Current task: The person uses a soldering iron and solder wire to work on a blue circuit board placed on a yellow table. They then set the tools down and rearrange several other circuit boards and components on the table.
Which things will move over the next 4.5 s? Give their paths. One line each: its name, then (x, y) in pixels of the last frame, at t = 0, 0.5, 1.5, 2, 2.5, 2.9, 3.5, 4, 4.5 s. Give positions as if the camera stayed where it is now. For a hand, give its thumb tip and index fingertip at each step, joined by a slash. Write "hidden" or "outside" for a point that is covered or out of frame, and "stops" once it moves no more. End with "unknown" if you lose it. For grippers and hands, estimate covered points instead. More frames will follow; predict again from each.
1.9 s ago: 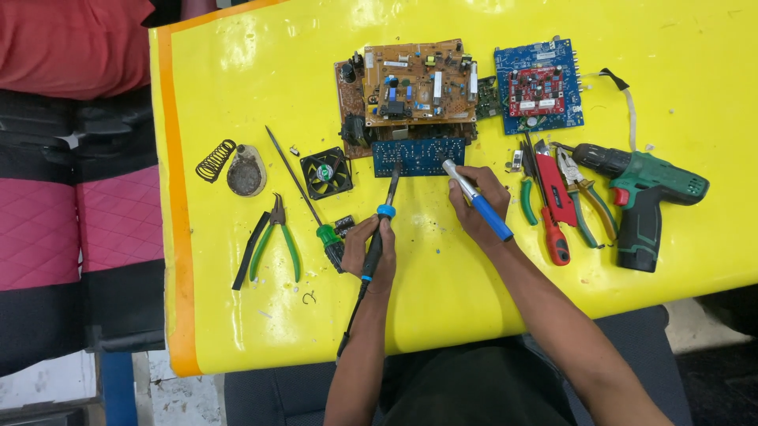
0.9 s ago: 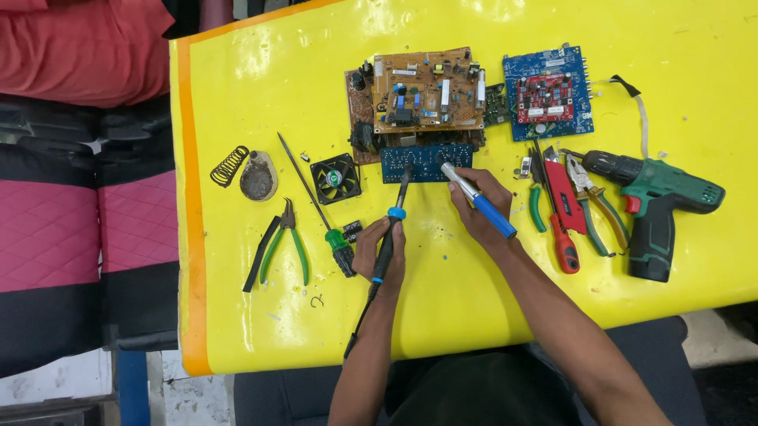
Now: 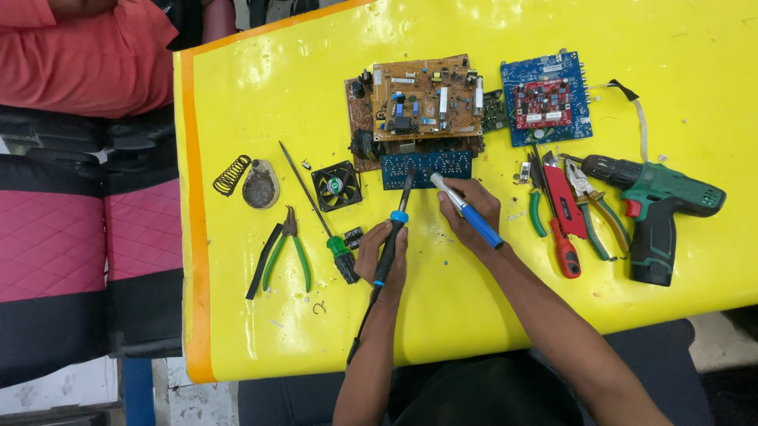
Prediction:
blue and silver desoldering pump: (464, 208) (467, 209) (470, 208) (479, 208) stops
left hand: (404, 229)/(391, 228) (403, 230)/(393, 229) (406, 231)/(396, 228) (401, 230)/(391, 229) (400, 230)/(389, 229) (398, 230)/(387, 227) (397, 229)/(387, 228) (397, 229)/(385, 228) (388, 230)/(380, 230)
right hand: (441, 192)/(445, 182) (444, 192)/(448, 184) (448, 188)/(454, 182) (458, 186)/(463, 181) stops

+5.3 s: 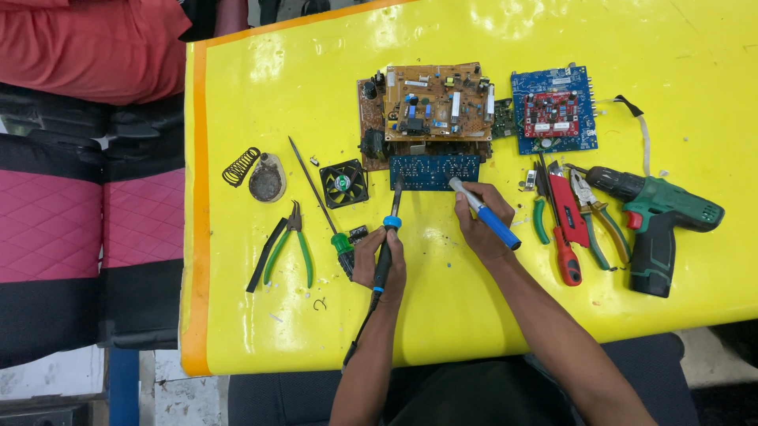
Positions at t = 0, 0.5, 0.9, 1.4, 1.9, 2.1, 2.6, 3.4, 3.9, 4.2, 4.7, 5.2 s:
blue and silver desoldering pump: (483, 211) (486, 213) (505, 213) (505, 214) (504, 212) (504, 212) (505, 215) (502, 216) stops
right hand: (460, 191)/(464, 186) (463, 190)/(467, 188) (480, 193)/(482, 191) (485, 189)/(488, 187) (486, 188)/(490, 183) (485, 187)/(490, 182) (483, 192)/(487, 189) (481, 193)/(484, 190) (480, 193)/(485, 187) (477, 193)/(481, 186) (470, 197)/(475, 191) (477, 193)/(482, 187)

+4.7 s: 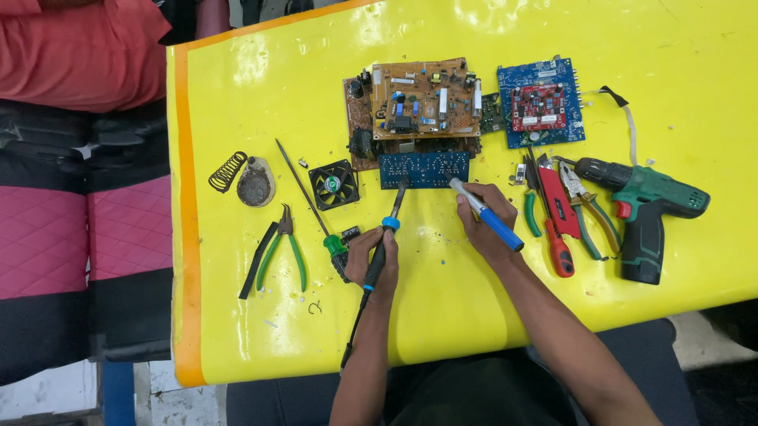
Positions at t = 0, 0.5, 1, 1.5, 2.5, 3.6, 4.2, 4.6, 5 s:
black and blue soldering iron: (385, 238) (385, 240) (386, 238) (387, 239) (397, 236) (396, 237) (400, 235) stops
left hand: (388, 232)/(382, 233) (389, 233)/(382, 233) (388, 232)/(383, 234) (390, 233)/(383, 234) (404, 230)/(395, 228) (407, 233)/(395, 232) (416, 235)/(398, 231) stops

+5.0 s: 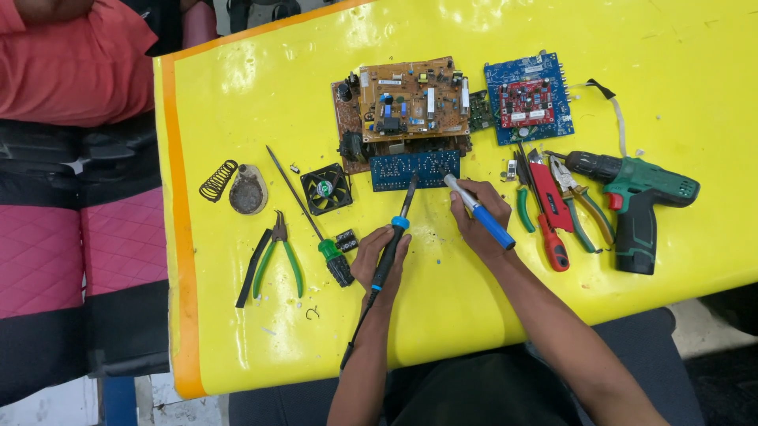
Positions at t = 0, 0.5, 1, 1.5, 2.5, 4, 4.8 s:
black and blue soldering iron: (394, 238) (396, 236) (401, 231) (404, 229) (379, 236) stops
left hand: (409, 237)/(393, 233) (413, 235)/(394, 230) (417, 230)/(398, 227) (420, 228)/(403, 223) (386, 231)/(374, 231) stops

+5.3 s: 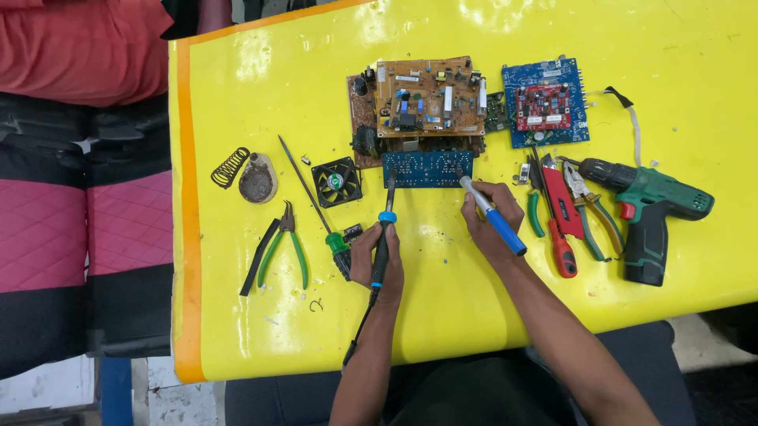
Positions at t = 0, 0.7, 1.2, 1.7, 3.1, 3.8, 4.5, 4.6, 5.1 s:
black and blue soldering iron: (384, 234) (384, 237) (355, 264) (209, 278) (199, 223) (214, 199) (230, 206) stops
blue and silver desoldering pump: (490, 213) (489, 215) (573, 256) (552, 243) (544, 248) (542, 248) (577, 244) (595, 239) (611, 225)
left hand: (390, 229)/(381, 229) (384, 230)/(375, 232) (356, 258)/(346, 259) (212, 263)/(203, 263) (200, 207)/(195, 207) (216, 185)/(212, 188) (223, 197)/(206, 196) (228, 193)/(211, 192) (232, 219)/(210, 230)
right hand: (470, 192)/(475, 186) (469, 194)/(473, 188) (541, 234)/(547, 227) (520, 225)/(528, 217) (513, 232)/(519, 221) (511, 233)/(518, 223) (550, 232)/(557, 215) (568, 228)/(577, 208) (603, 221)/(598, 196)

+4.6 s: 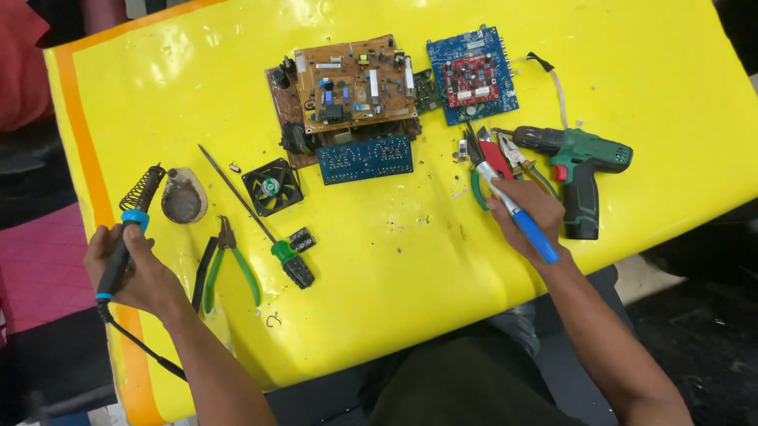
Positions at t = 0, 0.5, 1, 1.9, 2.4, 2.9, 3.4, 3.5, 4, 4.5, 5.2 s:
blue and silver desoldering pump: (515, 211) (532, 192) (515, 188) (489, 191) (501, 199) (461, 218) (438, 226) (424, 231) (227, 271) (249, 229) (247, 240)
long screwdriver with green and black handle: (261, 224) (261, 224) (261, 224) (237, 239) (233, 244) stops
left hand: (124, 228)/(103, 230) (139, 255)/(115, 271) (253, 284)/(218, 292) (270, 279)/(248, 277) (278, 274)/(243, 278) (441, 257)/(423, 242) (442, 250)/(438, 243) (432, 252)/(429, 249) (252, 282)/(240, 286) (263, 248)/(240, 254) (357, 214)/(328, 202)
right hand: (490, 204)/(496, 183) (525, 189)/(516, 167) (518, 194)/(504, 169) (496, 187)/(484, 170) (511, 192)/(498, 176) (465, 204)/(453, 196) (473, 194)/(472, 174) (476, 192)/(479, 173) (479, 190)/(488, 162) (489, 194)/(498, 170) (491, 129)/(501, 107)

